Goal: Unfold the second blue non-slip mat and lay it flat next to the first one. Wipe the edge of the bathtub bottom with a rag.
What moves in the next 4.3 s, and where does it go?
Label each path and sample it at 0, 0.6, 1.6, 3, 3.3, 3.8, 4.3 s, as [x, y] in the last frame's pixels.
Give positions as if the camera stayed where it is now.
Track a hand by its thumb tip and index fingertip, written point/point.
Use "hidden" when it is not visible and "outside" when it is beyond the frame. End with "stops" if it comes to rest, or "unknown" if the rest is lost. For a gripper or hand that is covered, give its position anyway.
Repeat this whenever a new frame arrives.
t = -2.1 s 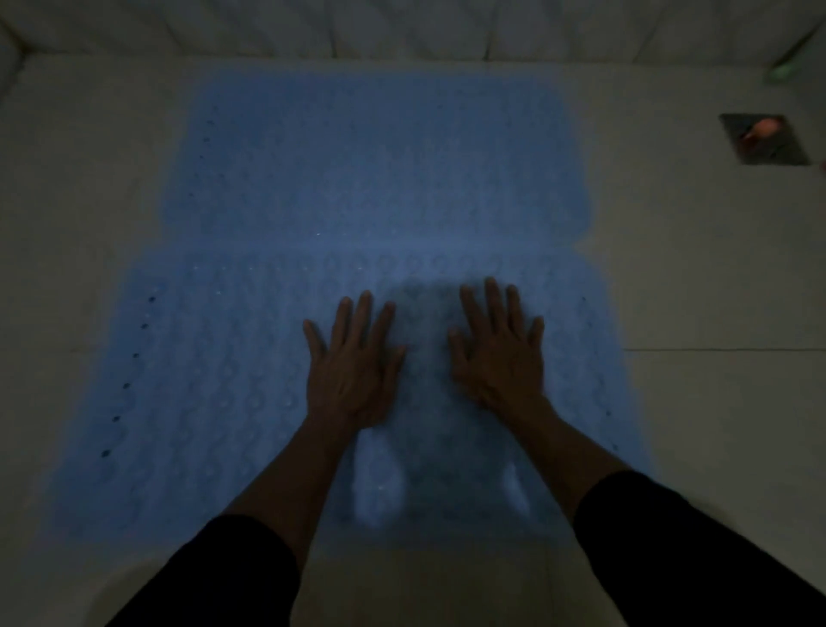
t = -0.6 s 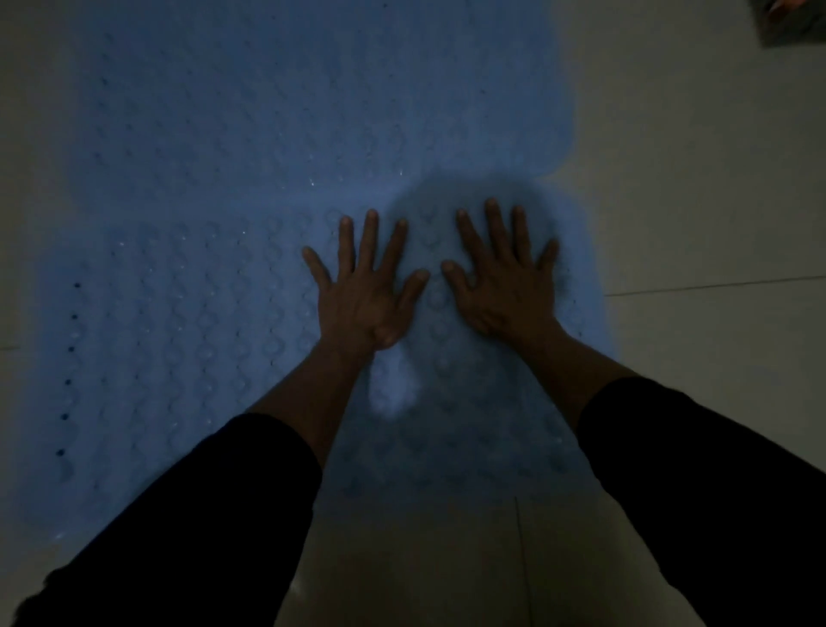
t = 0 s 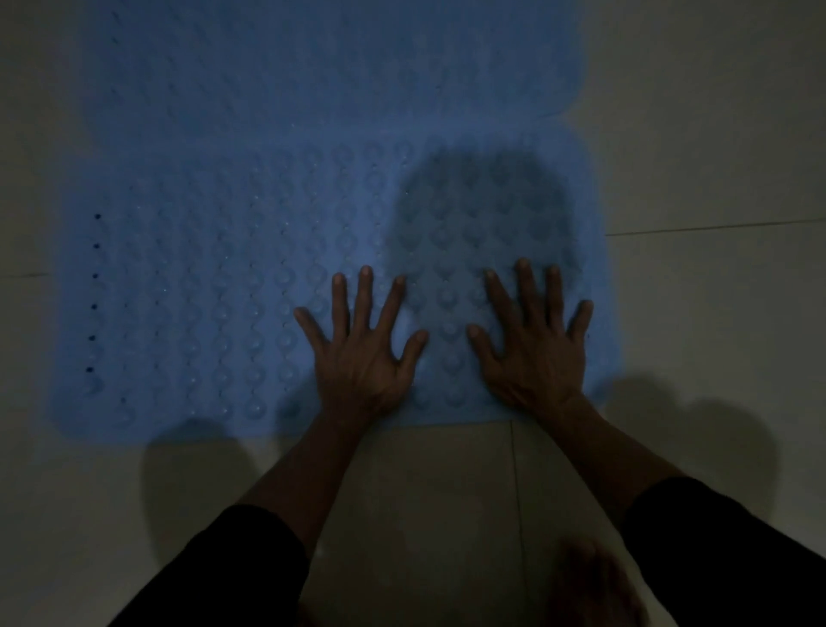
left hand: [419, 332]/[392, 280] [422, 330]/[392, 276] [357, 233]/[337, 203] unknown
right hand: [475, 329]/[501, 273] [473, 328]/[497, 270] [457, 228]/[460, 200] unknown

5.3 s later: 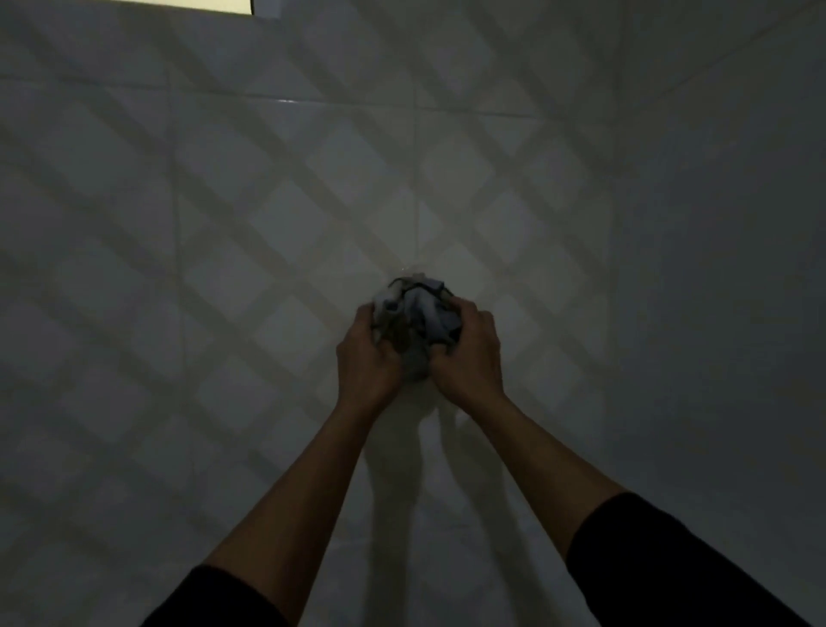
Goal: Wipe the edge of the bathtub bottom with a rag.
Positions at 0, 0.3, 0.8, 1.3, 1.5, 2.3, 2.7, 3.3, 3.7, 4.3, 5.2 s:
gray rag: [416, 323] [416, 289] [403, 427] outside outside outside outside outside outside outside outside
left hand: [388, 330]/[391, 315] [387, 280]/[387, 272] [357, 399]/[366, 406] outside outside outside outside outside outside outside outside
right hand: [441, 344]/[448, 301] [465, 295]/[461, 273] [450, 403]/[453, 420] outside outside outside outside outside outside outside outside

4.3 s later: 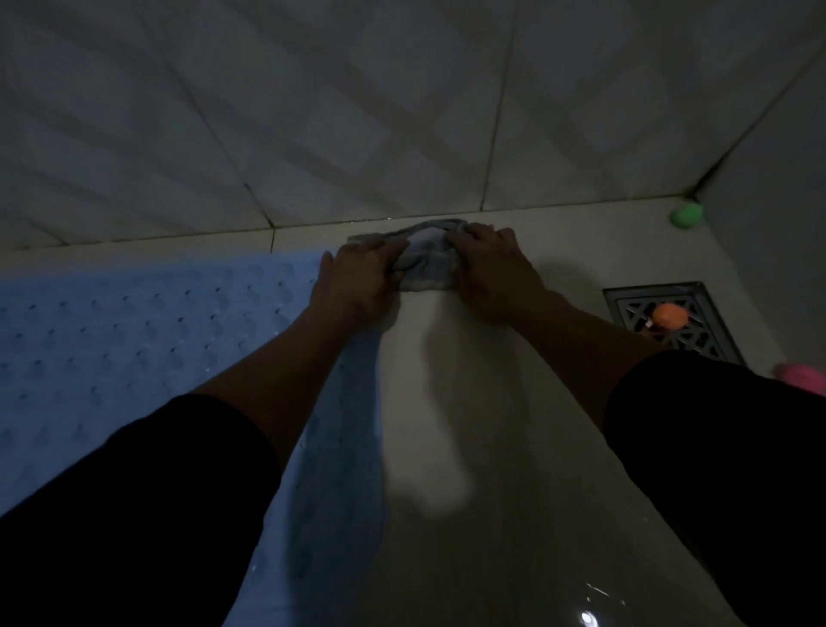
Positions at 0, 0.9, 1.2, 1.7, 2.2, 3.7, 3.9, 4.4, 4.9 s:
gray rag: [425, 255] [432, 469] [433, 560] outside outside outside outside outside outside
left hand: [404, 272]/[405, 244] [391, 519]/[405, 455] [414, 613]/[420, 531] outside outside unknown
right hand: [454, 267]/[449, 238] [476, 509]/[462, 431] [492, 622]/[467, 524] outside outside outside outside outside outside

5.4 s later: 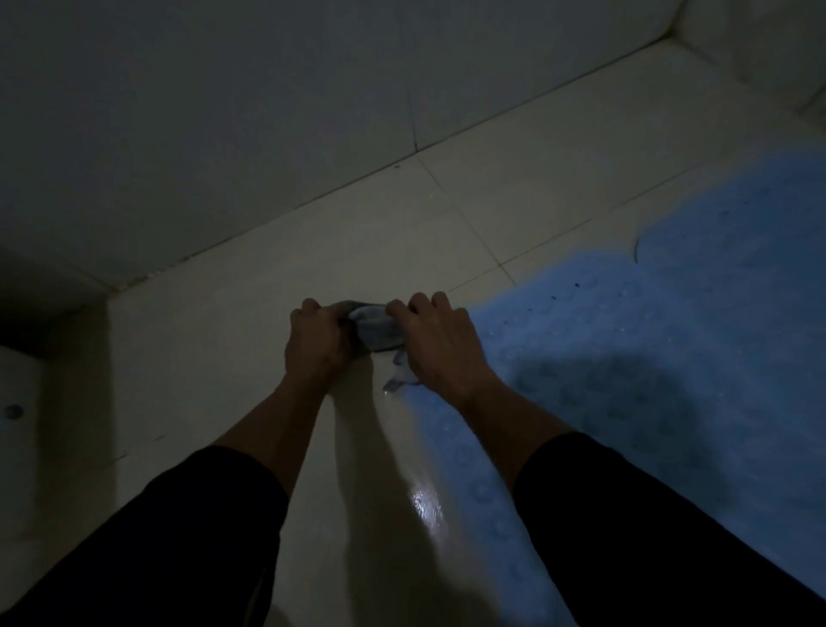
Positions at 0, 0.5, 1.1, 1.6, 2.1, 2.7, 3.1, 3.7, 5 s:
gray rag: [377, 331] [409, 304] [527, 233] [579, 209] [644, 177] [741, 147] [770, 132] [811, 128] outside
left hand: [362, 329]/[360, 307] [394, 309]/[397, 298] [508, 233]/[520, 216] [551, 202]/[574, 189] [617, 175]/[630, 157] [731, 152]/[720, 140] [747, 135]/[749, 122] [776, 140]/[784, 113] outside
right hand: [396, 357]/[394, 299] [425, 355]/[420, 300] [535, 256]/[539, 239] [584, 228]/[594, 202] [659, 197]/[663, 177] [748, 186]/[753, 146] [778, 161]/[794, 121] outside outside

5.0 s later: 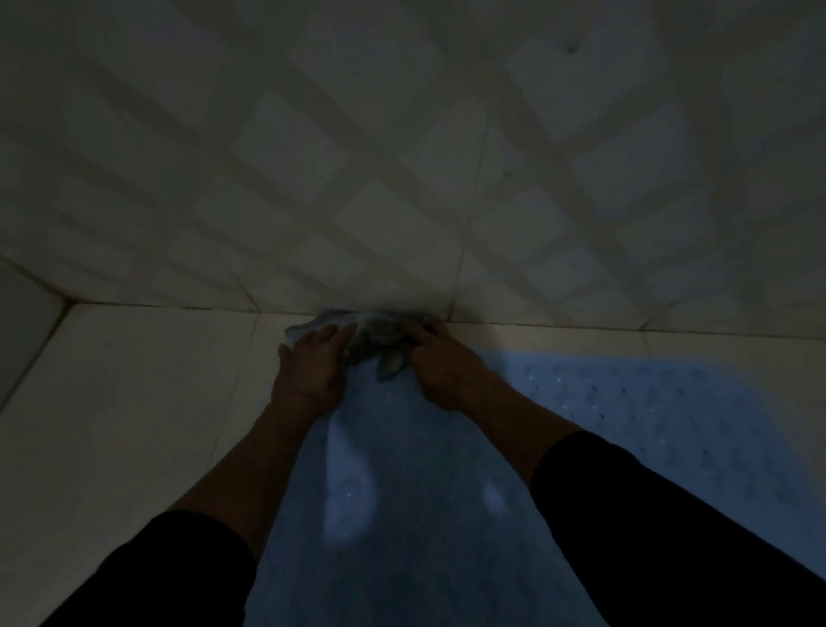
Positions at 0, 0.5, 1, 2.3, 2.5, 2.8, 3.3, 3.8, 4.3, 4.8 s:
gray rag: [374, 336] [486, 340] [599, 345] outside outside outside outside outside hidden hidden

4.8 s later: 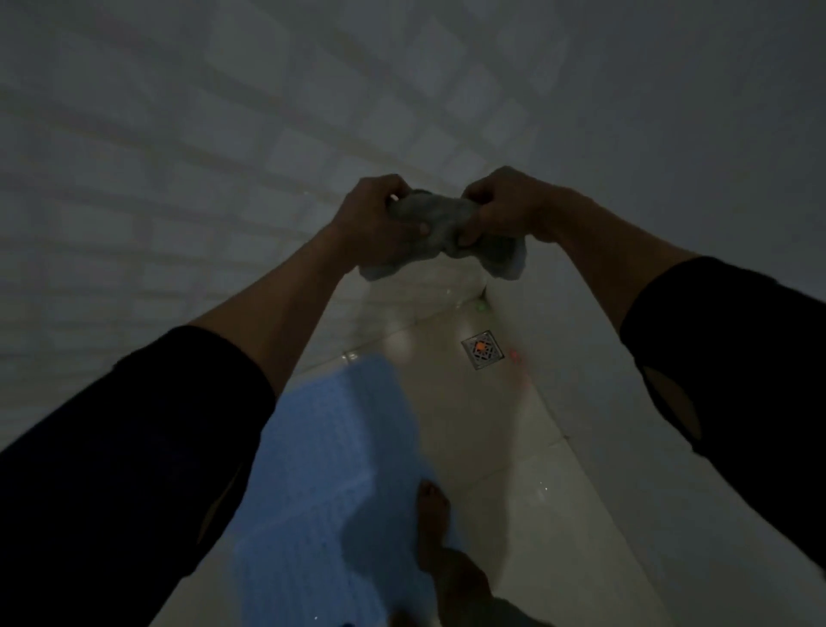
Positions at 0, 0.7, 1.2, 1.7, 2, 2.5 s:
gray rag: [441, 229] [522, 223] outside hidden hidden hidden
left hand: [428, 228]/[410, 208] [491, 255]/[361, 210] outside unknown
right hand: [456, 242]/[458, 225] [563, 303]/[649, 168] outside unknown

